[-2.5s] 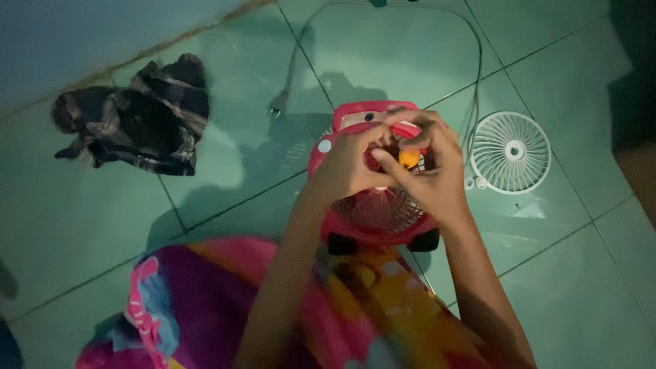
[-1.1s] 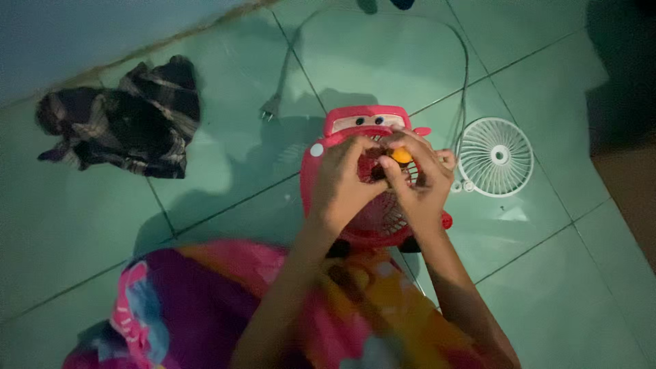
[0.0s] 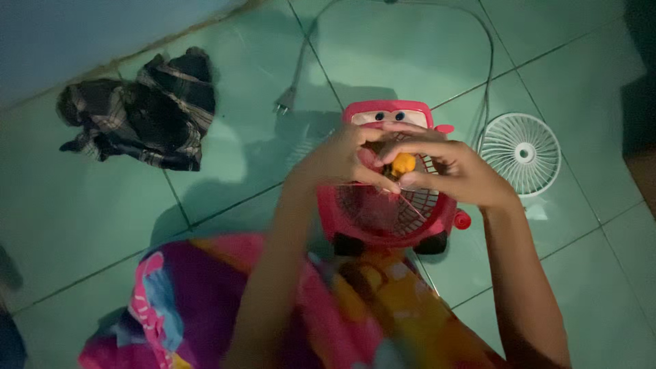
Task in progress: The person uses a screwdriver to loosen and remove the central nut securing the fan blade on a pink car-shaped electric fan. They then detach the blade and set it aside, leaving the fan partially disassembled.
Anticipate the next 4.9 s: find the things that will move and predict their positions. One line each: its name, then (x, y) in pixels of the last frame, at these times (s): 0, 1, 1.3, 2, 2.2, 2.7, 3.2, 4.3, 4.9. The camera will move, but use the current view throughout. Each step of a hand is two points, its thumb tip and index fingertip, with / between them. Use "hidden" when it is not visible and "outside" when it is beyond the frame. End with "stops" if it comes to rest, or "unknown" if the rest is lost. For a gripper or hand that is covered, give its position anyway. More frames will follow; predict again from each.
screwdriver with black and orange handle: (400, 165) (407, 151) (415, 157) (390, 167) (391, 160) (410, 147) (404, 150) (407, 154) (398, 160)
left hand: (394, 193)/(395, 157) (409, 172)/(385, 147) (411, 176)/(399, 145) (384, 189)/(384, 159) (385, 184)/(390, 156) (402, 182)/(410, 146) (395, 181)/(402, 154) (403, 182)/(392, 149) (393, 188)/(379, 169)
right hand: (400, 187)/(383, 158) (392, 160)/(417, 133) (397, 158)/(428, 134) (396, 177)/(382, 156) (388, 168)/(382, 148) (402, 153)/(414, 128) (389, 158)/(410, 134) (398, 169)/(383, 145) (405, 166)/(390, 156)

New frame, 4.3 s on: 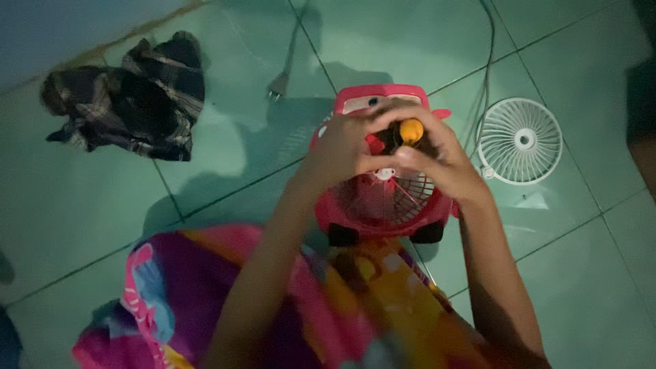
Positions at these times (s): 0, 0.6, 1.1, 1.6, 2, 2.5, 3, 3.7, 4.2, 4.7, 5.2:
screwdriver with black and orange handle: (404, 135) (395, 143) (394, 135) (415, 133) (394, 135) (408, 137) (389, 144) (408, 148) (386, 152) (405, 152) (409, 156)
left hand: (400, 167)/(389, 132) (389, 173)/(375, 153) (394, 172)/(391, 137) (404, 159)/(384, 134) (387, 162)/(381, 123) (401, 159)/(388, 127) (390, 170)/(393, 136) (398, 166)/(377, 134) (379, 176)/(378, 157) (395, 168)/(370, 149) (394, 178)/(389, 151)
right hand: (394, 152)/(379, 127) (402, 149)/(387, 138) (379, 146)/(393, 124) (398, 110)/(426, 113) (407, 131)/(388, 116) (381, 144)/(391, 104) (416, 160)/(393, 134) (387, 155)/(391, 151) (382, 162)/(397, 141) (372, 168)/(388, 157) (400, 169)/(424, 140)

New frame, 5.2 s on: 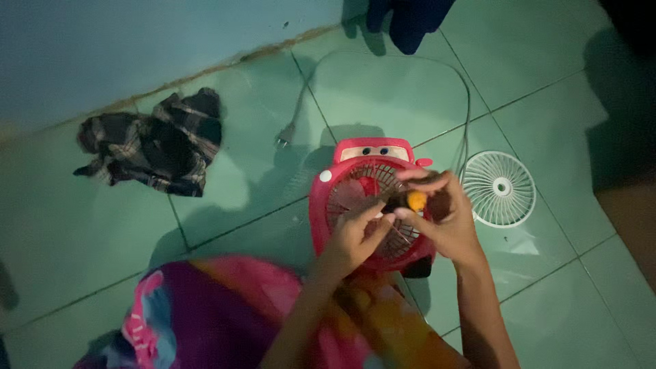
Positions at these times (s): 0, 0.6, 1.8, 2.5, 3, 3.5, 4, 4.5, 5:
screwdriver with black and orange handle: (406, 202) (390, 201) (382, 205) (382, 209) (397, 199) (399, 209) (405, 196) (410, 200) (402, 203)
left hand: (392, 221)/(388, 197) (387, 219)/(381, 184) (386, 224)/(374, 207) (380, 218)/(366, 195) (392, 223)/(378, 190) (390, 216)/(375, 204) (397, 214)/(387, 185) (400, 216)/(394, 194) (397, 221)/(387, 189)
right hand: (398, 213)/(418, 189) (393, 220)/(387, 190) (391, 220)/(385, 191) (384, 227)/(371, 197) (388, 212)/(406, 184) (376, 207)/(394, 187) (390, 205)/(411, 182) (409, 216)/(390, 190) (385, 206)/(411, 189)

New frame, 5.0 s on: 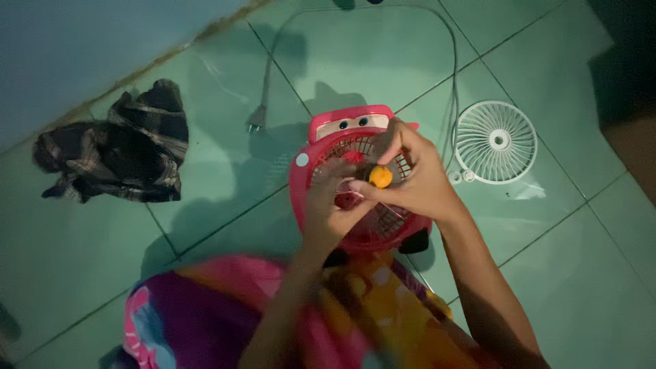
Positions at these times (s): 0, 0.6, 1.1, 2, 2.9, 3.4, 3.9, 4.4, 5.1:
screwdriver with black and orange handle: (376, 177) (372, 189) (395, 191) (379, 185) (374, 164) (380, 171) (384, 181) (370, 182) (383, 173)
left hand: (376, 195)/(360, 163) (370, 207)/(362, 184) (350, 214)/(327, 210) (342, 215)/(327, 213) (342, 215)/(329, 214) (342, 215)/(327, 217) (341, 211)/(329, 210) (339, 209)/(325, 210) (329, 204)/(327, 207)
right hand: (358, 183)/(383, 160) (377, 207)/(352, 180) (374, 206)/(383, 185) (399, 180)/(377, 155) (379, 168)/(365, 148) (400, 165)/(366, 151) (371, 182)/(393, 162) (365, 194)/(374, 166) (375, 182)/(391, 156)

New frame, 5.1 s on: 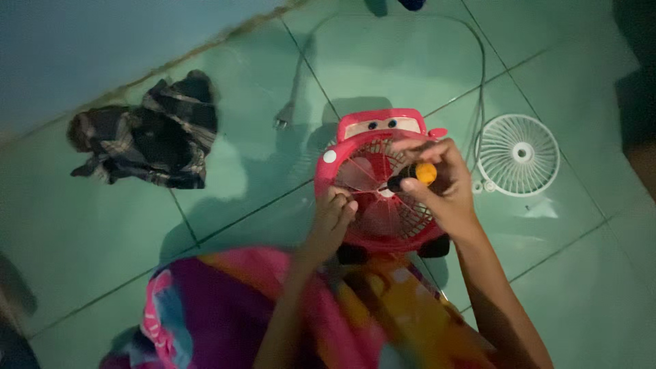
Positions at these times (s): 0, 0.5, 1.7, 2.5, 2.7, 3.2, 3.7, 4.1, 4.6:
screwdriver with black and orange handle: (413, 176) (407, 179) (411, 183) (430, 175) (421, 161) (415, 179) (430, 172) (430, 183) (398, 186)
left hand: (351, 203)/(348, 207) (358, 207)/(350, 213) (351, 226)/(357, 212) (335, 219)/(323, 236) (329, 210)/(312, 233) (305, 209)/(310, 232) (301, 223)/(296, 247) (301, 223)/(300, 241) (293, 212)/(295, 230)
right hand: (405, 184)/(423, 160) (404, 190)/(412, 162) (420, 181)/(403, 163) (417, 167)/(432, 154) (448, 162)/(418, 142) (407, 180)/(422, 160) (445, 175)/(429, 156) (456, 154)/(425, 172) (392, 191)/(397, 173)

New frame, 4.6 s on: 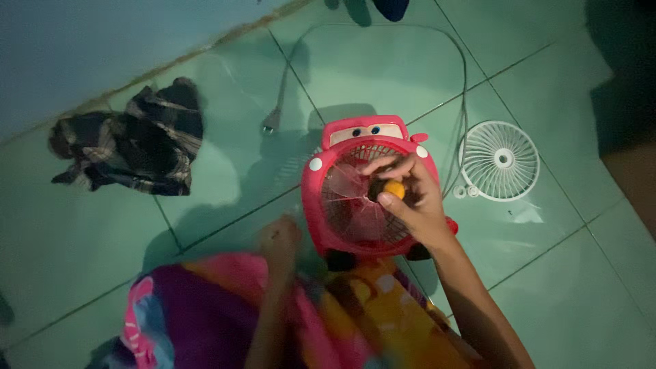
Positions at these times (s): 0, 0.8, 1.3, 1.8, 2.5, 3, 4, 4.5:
screwdriver with black and orange handle: (388, 190) (405, 181) (398, 187) (400, 183) (398, 183) (411, 180) (399, 200) (411, 188)
left hand: (287, 217)/(289, 235) (332, 193)/(303, 168) (327, 195)/(308, 176) (327, 192)/(308, 174) (329, 196)/(316, 173) (333, 200)/(325, 180) (333, 200)/(300, 173) (329, 197)/(309, 174)
right hand: (382, 194)/(388, 177) (382, 182)/(401, 159) (373, 190)/(403, 171) (397, 189)/(390, 167) (413, 181)/(386, 171) (390, 175)/(412, 163) (371, 203)/(397, 182) (433, 189)/(416, 173)

